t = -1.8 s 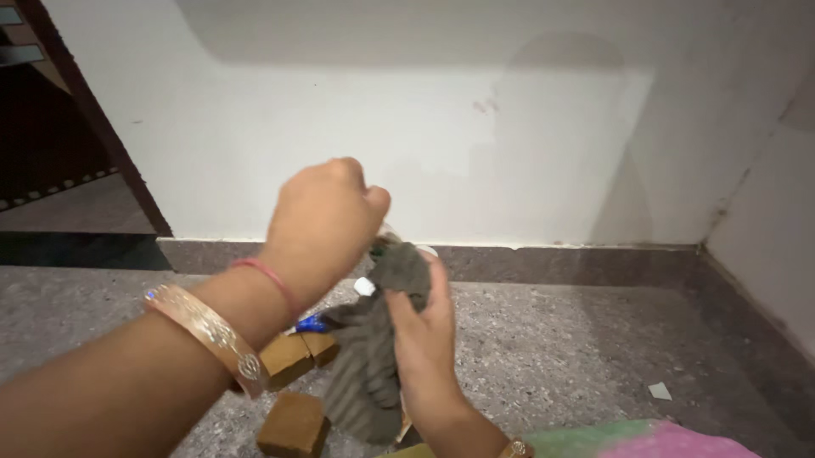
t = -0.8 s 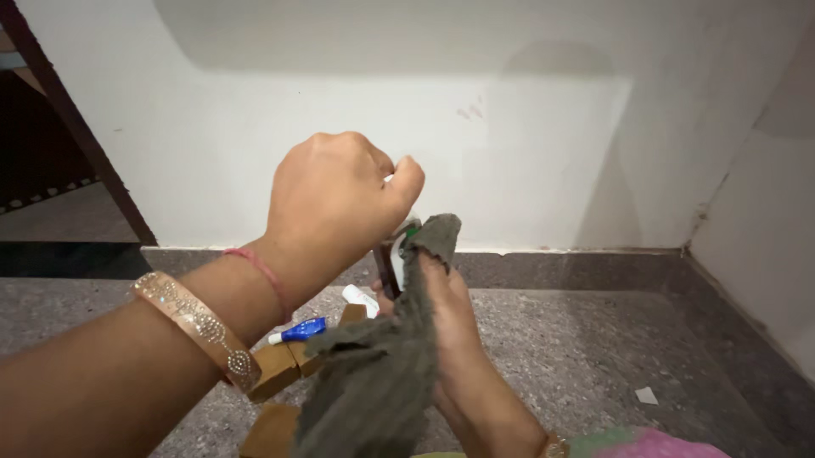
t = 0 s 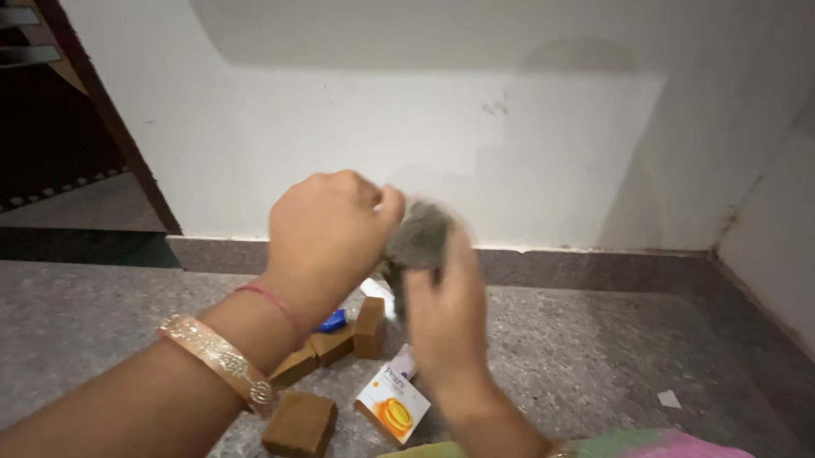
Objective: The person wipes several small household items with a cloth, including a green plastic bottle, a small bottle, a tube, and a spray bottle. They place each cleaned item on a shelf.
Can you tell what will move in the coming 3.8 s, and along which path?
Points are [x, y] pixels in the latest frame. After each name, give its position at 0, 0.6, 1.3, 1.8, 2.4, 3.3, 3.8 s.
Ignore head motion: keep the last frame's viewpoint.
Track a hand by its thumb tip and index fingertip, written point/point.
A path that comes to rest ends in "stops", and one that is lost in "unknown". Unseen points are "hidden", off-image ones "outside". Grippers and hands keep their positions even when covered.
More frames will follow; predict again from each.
olive-grey ribbed cloth: [415, 244] [394, 384] [408, 372] [412, 332] [405, 399] outside outside
small Dettol bottle: [383, 292] [377, 307] [390, 299] [401, 273] [395, 318] outside hidden
left hand: [389, 192]/[368, 233] [368, 199]/[362, 245] [397, 201]/[397, 214] [391, 216]/[378, 225] [402, 241]/[402, 249] outside unknown
right hand: [430, 253]/[430, 221] [408, 265]/[360, 292] [413, 254]/[389, 267] [432, 265]/[423, 258] [406, 278]/[384, 296] outside unknown

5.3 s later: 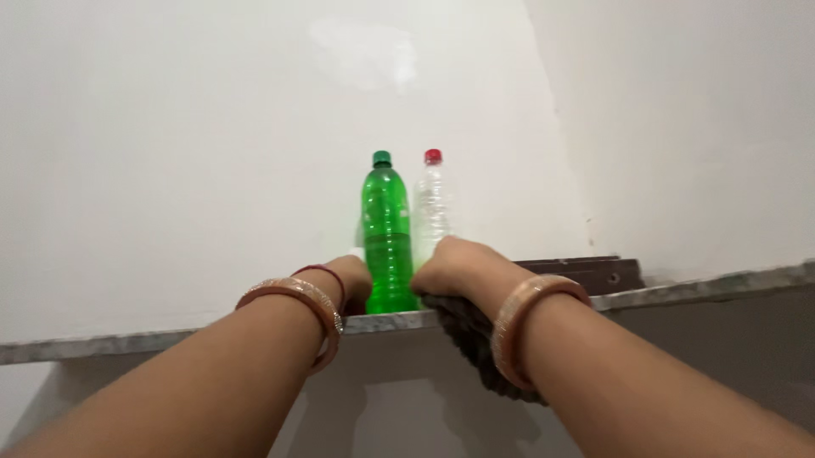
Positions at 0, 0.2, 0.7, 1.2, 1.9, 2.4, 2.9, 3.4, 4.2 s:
olive-grey ribbed cloth: [474, 341] [466, 339] [470, 334] [471, 330] [430, 407] outside outside outside outside
left hand: [366, 307]/[359, 305] [365, 303]/[360, 305] [364, 303]/[359, 303] [363, 280]/[355, 279] [331, 347]/[343, 336] outside outside outside outside
right hand: [420, 291]/[443, 284] [413, 300]/[430, 297] [418, 301]/[430, 303] [423, 287]/[437, 285] [400, 335]/[405, 314] outside/[367, 442] outside outside outside

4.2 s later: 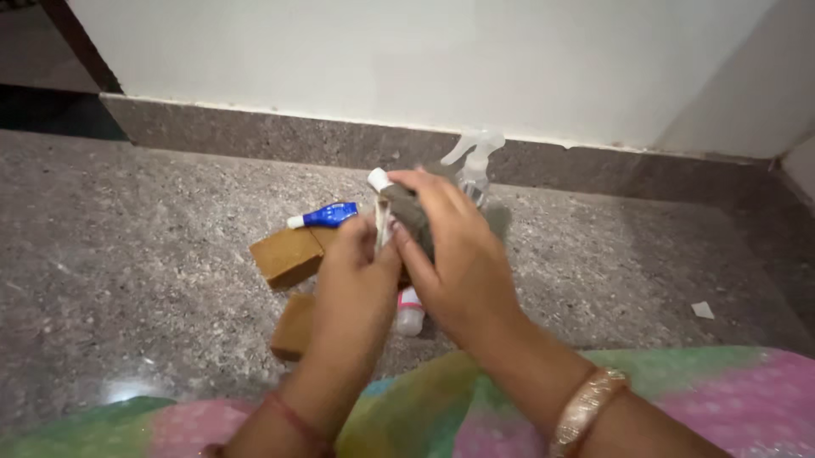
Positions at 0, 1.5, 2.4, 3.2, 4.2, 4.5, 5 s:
olive-grey ribbed cloth: [410, 216] [444, 244] [427, 178] [455, 190] [466, 252] [416, 297] [407, 302]
white and orange Pears soap box: [385, 229] [413, 226] [411, 212] [430, 208] [396, 214] [366, 210] [348, 218]
left hand: [405, 231]/[405, 224] [437, 240]/[397, 188] [422, 217]/[389, 185] [449, 218]/[449, 214] [390, 215]/[383, 176] [355, 206]/[339, 174] [329, 182]/[324, 172]
right hand: [390, 212]/[389, 166] [444, 193]/[428, 201] [452, 211]/[412, 227] [469, 219]/[449, 215] [493, 198]/[463, 194] [431, 220]/[397, 240] [388, 260]/[364, 212]

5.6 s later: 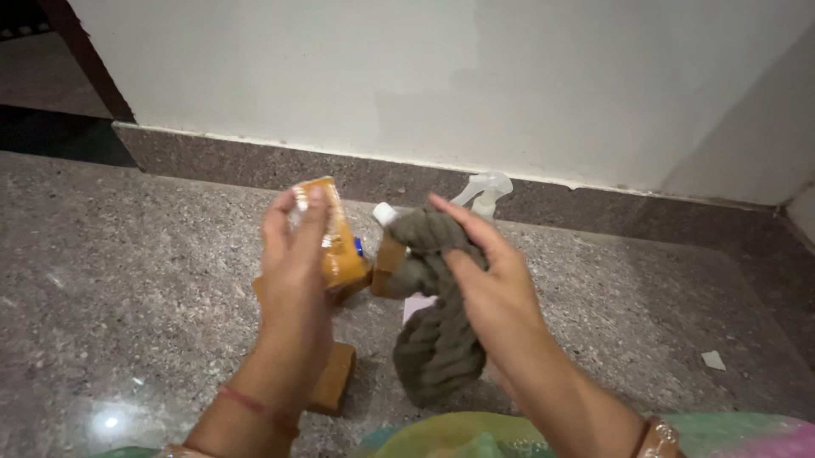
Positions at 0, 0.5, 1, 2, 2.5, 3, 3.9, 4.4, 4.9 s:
olive-grey ribbed cloth: [439, 305] [404, 315] [421, 366] stops
white and orange Pears soap box: [329, 235] [317, 219] [337, 187] hidden hidden hidden hidden hidden hidden
left hand: [320, 195]/[317, 195] [293, 187]/[310, 176] [319, 125]/[334, 131] unknown
right hand: [448, 256]/[436, 206] [385, 273]/[364, 222] [397, 209]/[394, 140] unknown

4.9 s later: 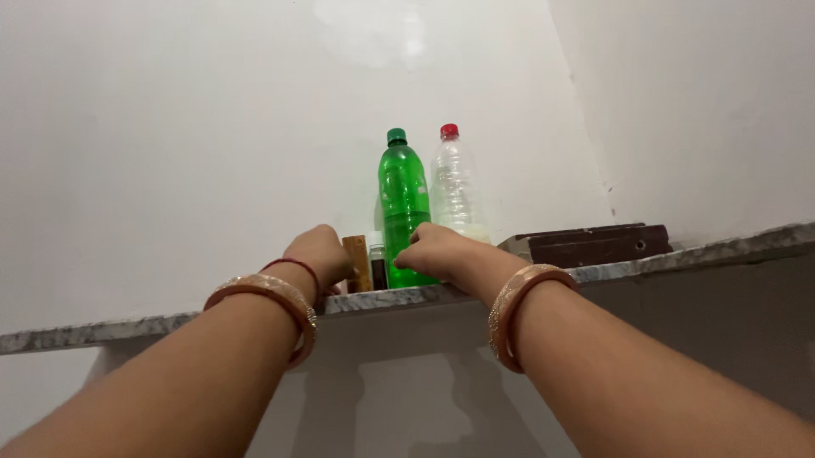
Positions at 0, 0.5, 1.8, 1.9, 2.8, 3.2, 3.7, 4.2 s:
left hand: [355, 278]/[336, 274] [332, 246]/[321, 236] outside outside outside outside outside outside
right hand: [396, 263]/[412, 244] [435, 244]/[426, 229] outside outside outside outside outside outside

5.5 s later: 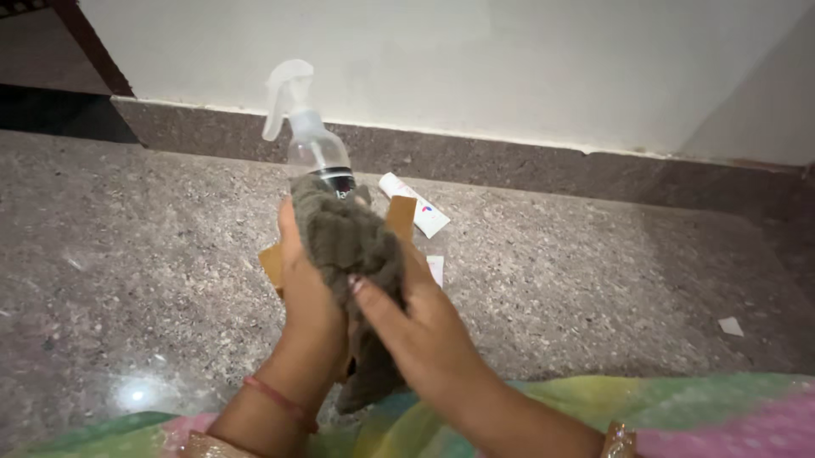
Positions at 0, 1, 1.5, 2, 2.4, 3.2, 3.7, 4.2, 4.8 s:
olive-grey ribbed cloth: [357, 261] [338, 270] [396, 348] [426, 324] [442, 296] [382, 284] [413, 307] [425, 313] [394, 279]
clear spray bottle with black label: [325, 172] [302, 175] [371, 197] [320, 191] [409, 206] [337, 209] [364, 211] [381, 206] [343, 220]
left hand: [324, 211]/[333, 196] [309, 177]/[334, 181] [359, 202]/[369, 167] [359, 195]/[306, 149] [427, 238]/[409, 184] [360, 195]/[350, 172] [322, 174]/[347, 159] [361, 181]/[380, 172] [332, 188]/[336, 190]
right hand: [365, 286]/[368, 237] [351, 289]/[357, 234] [402, 248]/[360, 271] [426, 240]/[401, 275] [445, 188]/[436, 180] [376, 236]/[386, 192] [387, 236]/[388, 207] [402, 232]/[400, 213] [357, 286]/[376, 227]

